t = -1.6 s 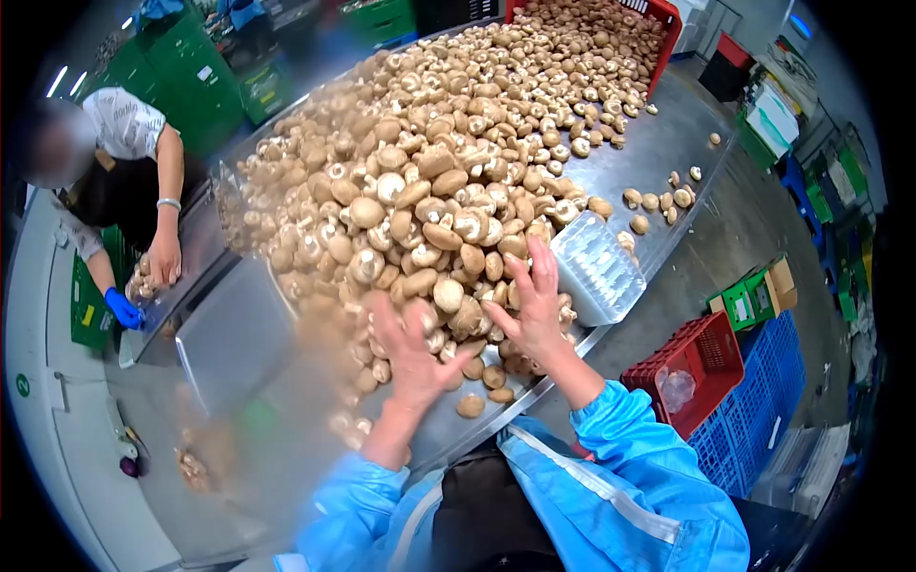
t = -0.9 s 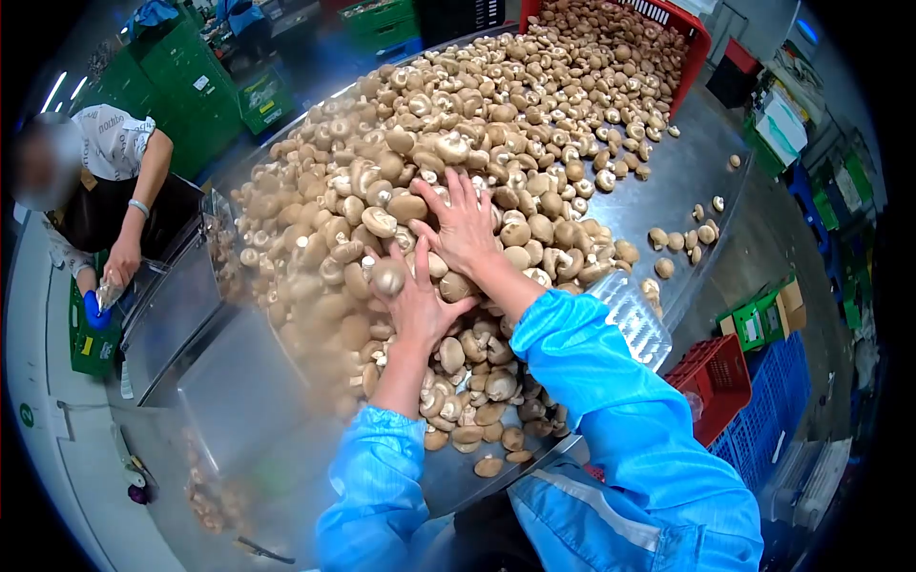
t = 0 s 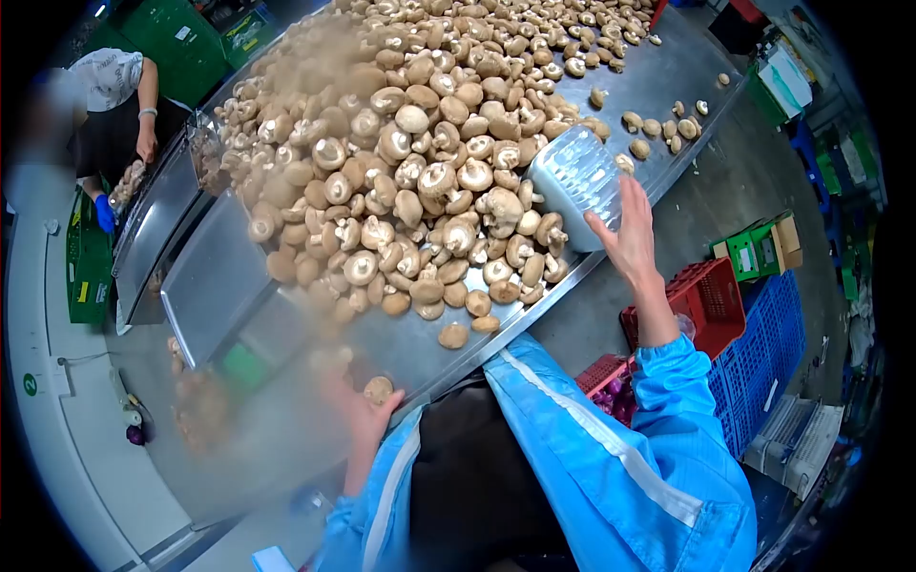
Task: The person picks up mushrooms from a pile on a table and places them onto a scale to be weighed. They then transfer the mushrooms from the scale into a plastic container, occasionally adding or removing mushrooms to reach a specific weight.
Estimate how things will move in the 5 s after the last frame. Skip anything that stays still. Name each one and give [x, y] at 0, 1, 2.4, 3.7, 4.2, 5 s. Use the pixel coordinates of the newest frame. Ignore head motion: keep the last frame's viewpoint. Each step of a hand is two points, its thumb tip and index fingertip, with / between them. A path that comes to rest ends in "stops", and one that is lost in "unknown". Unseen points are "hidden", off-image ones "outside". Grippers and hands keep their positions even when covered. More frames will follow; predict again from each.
clear plastic tray: [587, 169] [469, 284] [401, 317] [260, 318] [211, 300] [207, 301]
brown mushroom: [378, 389] [364, 332] hidden hidden hidden hidden
left hand: [404, 396]/[331, 363] [387, 341]/[335, 288] [359, 334]/[364, 328] [241, 348]/[228, 322] [201, 337]/[197, 316] [165, 378]/[160, 367]
right hand: [590, 217]/[623, 178] [494, 346]/[487, 268] [442, 318]/[438, 321] [302, 306]/[298, 283] [245, 293]/[244, 275] [336, 246]/[347, 245]

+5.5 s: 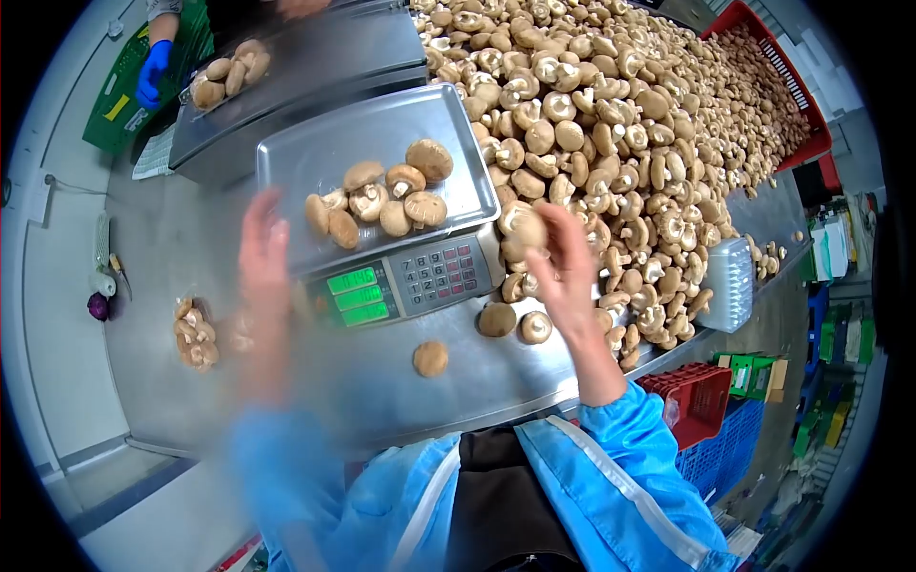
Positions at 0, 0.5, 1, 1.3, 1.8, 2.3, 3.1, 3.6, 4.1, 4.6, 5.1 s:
clear plastic tray: [375, 200] [375, 200] [375, 200] [375, 200] [375, 200] [385, 186] [369, 165] stops
clear plastic tray: hidden hidden hidden hidden hidden hidden hidden hidden [749, 280] [739, 274] [598, 399]
brown mushroom: [527, 229] [385, 170] stops
left hand: [278, 222]/[270, 190] [356, 200]/[333, 160] [387, 215]/[363, 164] [368, 200]/[342, 151] [378, 215]/[349, 150] [389, 225]/[375, 162] [455, 389]/[424, 344] [585, 351]/[592, 303] [590, 380]/[605, 338] [598, 347]/[613, 300] [582, 370]/[578, 350]
right hand: [524, 249]/[540, 210] [415, 184]/[423, 134] [450, 172]/[446, 162] [443, 165]/[446, 129] [416, 197]/[438, 127] [402, 209]/[419, 149] [643, 359]/[668, 337] [611, 333]/[640, 317] [737, 299]/[769, 291] [727, 297]/[761, 280] [639, 392]/[588, 403]

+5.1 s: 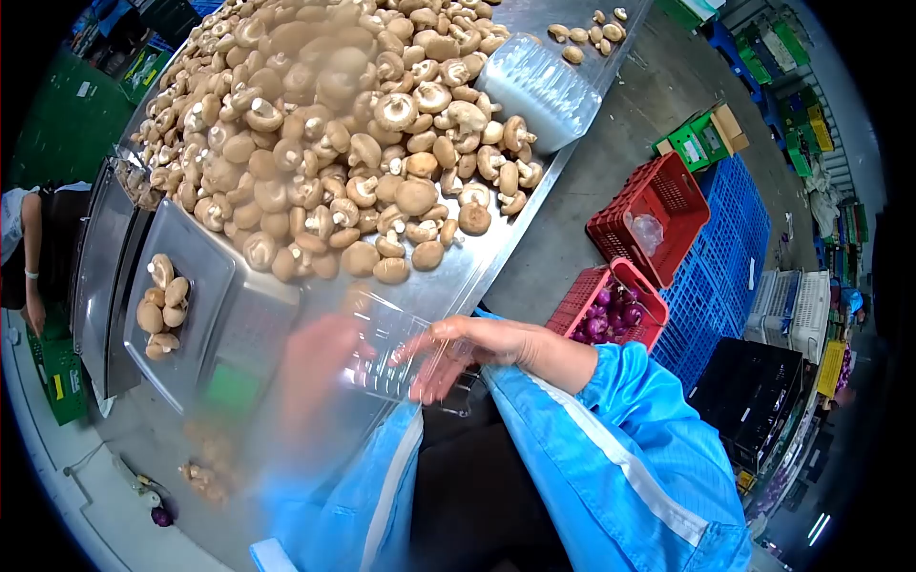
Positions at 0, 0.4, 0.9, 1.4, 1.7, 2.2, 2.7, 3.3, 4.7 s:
clear plastic tray: [405, 350] [396, 362] [383, 230] [378, 253] [385, 276] [253, 305] [178, 322] stops
left hand: [353, 343]/[355, 318] [355, 385]/[354, 371] [341, 260]/[344, 243] [350, 285]/[345, 271] [358, 318]/[352, 298] [245, 358]/[225, 334] [190, 373]/[174, 357] [131, 358]/[119, 343] [300, 366]/[304, 344]
right hand: [427, 323]/[399, 360] [443, 360]/[439, 328] [428, 217]/[421, 223] [438, 247]/[433, 232] [452, 273]/[447, 258] [303, 278]/[298, 265] [206, 291]/[201, 277] [207, 325]/[178, 293] [317, 383]/[293, 353]

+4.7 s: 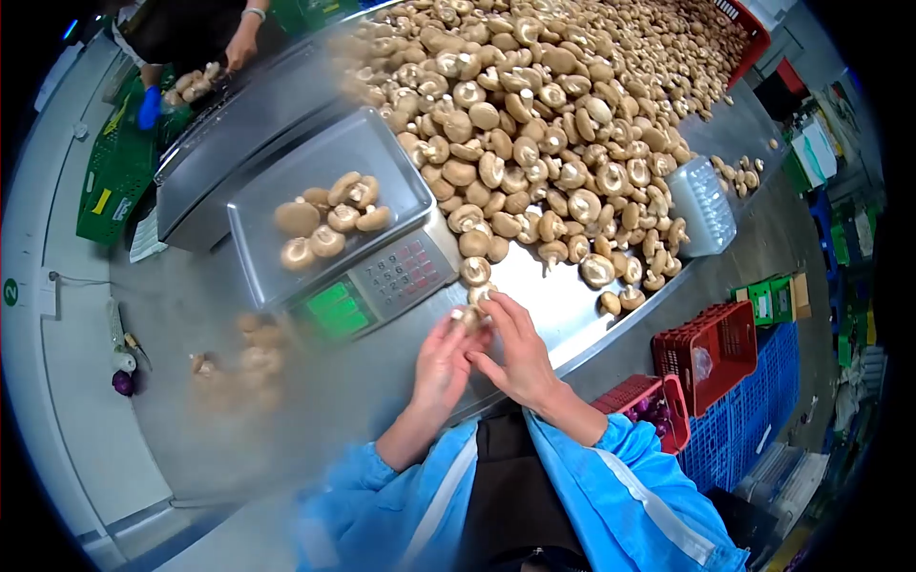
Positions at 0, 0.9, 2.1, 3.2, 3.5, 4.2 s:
clear plastic tray: hidden [711, 201] [718, 201] [513, 334] [552, 245] [560, 275]
left hand: [458, 325]/[465, 308] [343, 282]/[297, 248] [617, 308]/[619, 292] [464, 345]/[465, 338] [510, 250]/[505, 238] [522, 300]/[519, 272]
right hand: [480, 346]/[485, 306] [658, 233]/[683, 202] [693, 225]/[724, 195] [550, 356]/[545, 334] [587, 250]/[576, 252] [610, 293]/[602, 279]

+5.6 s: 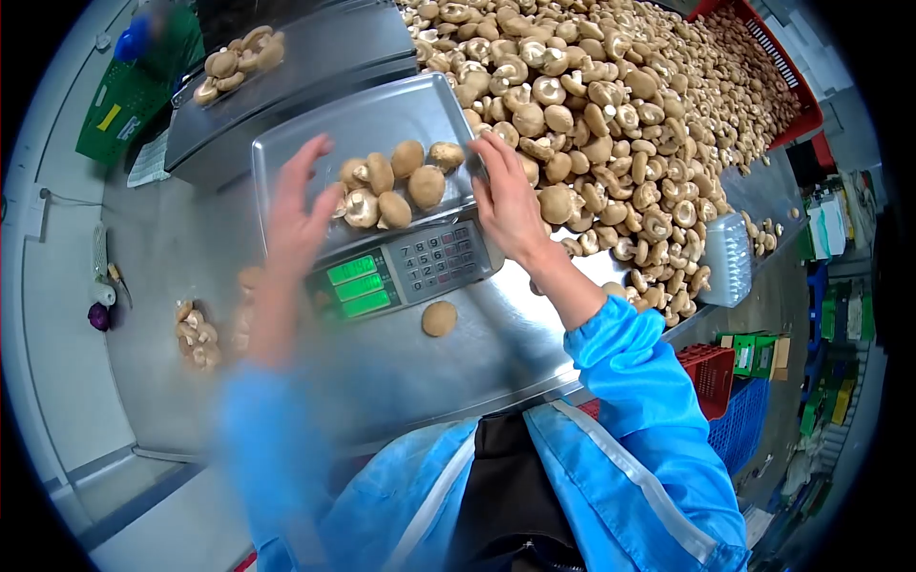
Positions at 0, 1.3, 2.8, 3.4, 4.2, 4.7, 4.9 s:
clear plastic tray: hidden hidden [733, 257] [733, 257] [733, 257] [744, 259] [660, 327]
left hand: [340, 189]/[322, 139] [458, 338]/[467, 314] [544, 375]/[560, 328] [619, 313]/[628, 286] [631, 327]/[651, 316] [641, 318]/[661, 286] [660, 295]/[659, 249]
right hand: [477, 181]/[476, 146] [505, 307]/[491, 293] [688, 320]/[705, 307] [661, 279]/[689, 279] [729, 276]/[753, 266] [731, 287]/[767, 271] [681, 361]/[666, 314]

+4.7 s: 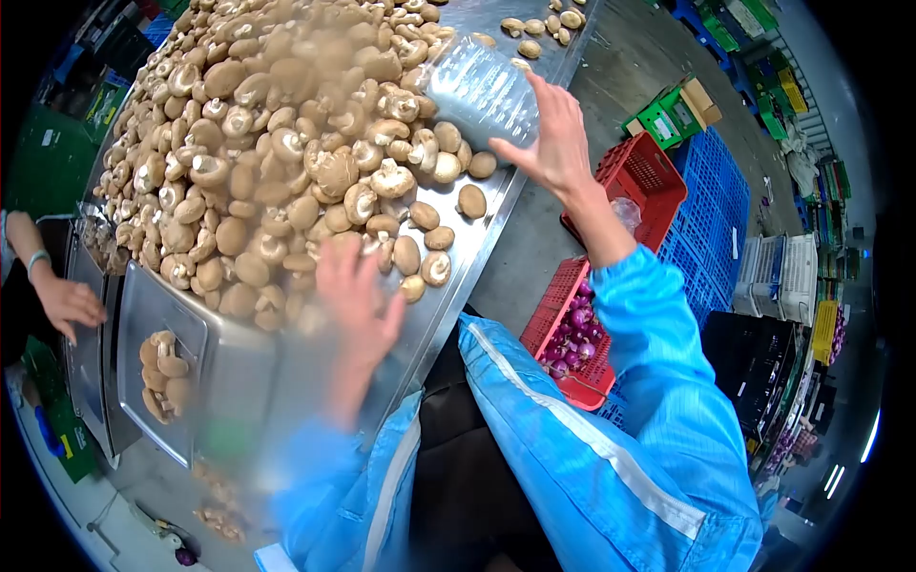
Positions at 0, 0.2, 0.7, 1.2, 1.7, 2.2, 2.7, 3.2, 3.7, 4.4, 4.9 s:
clear plastic tray: [487, 92] [381, 321] [379, 376] [378, 278] [350, 263] [273, 334] [171, 375] [164, 379] stops
large brown mushroom: hidden hidden hidden hidden hidden hidden hidden hidden [327, 192] [145, 382] [153, 374]
left hand: [395, 293]/[377, 250] [319, 317]/[277, 276] [347, 416]/[346, 399] [340, 293]/[338, 283] [323, 291]/[321, 275] [263, 375]/[240, 354] [172, 412]/[167, 400] [174, 390]/[157, 374] [282, 296]/[277, 282] [139, 411]/[121, 396] [137, 435]/[126, 425]
right hand: [499, 139]/[532, 73] [424, 348]/[395, 284] [427, 389]/[427, 349] [422, 253]/[412, 241] [405, 244]/[403, 219] [328, 307]/[312, 281] [198, 360]/[186, 331] [330, 212]/[318, 170] [325, 214]/[316, 170] [156, 396]/[123, 376] [196, 341]/[177, 325]

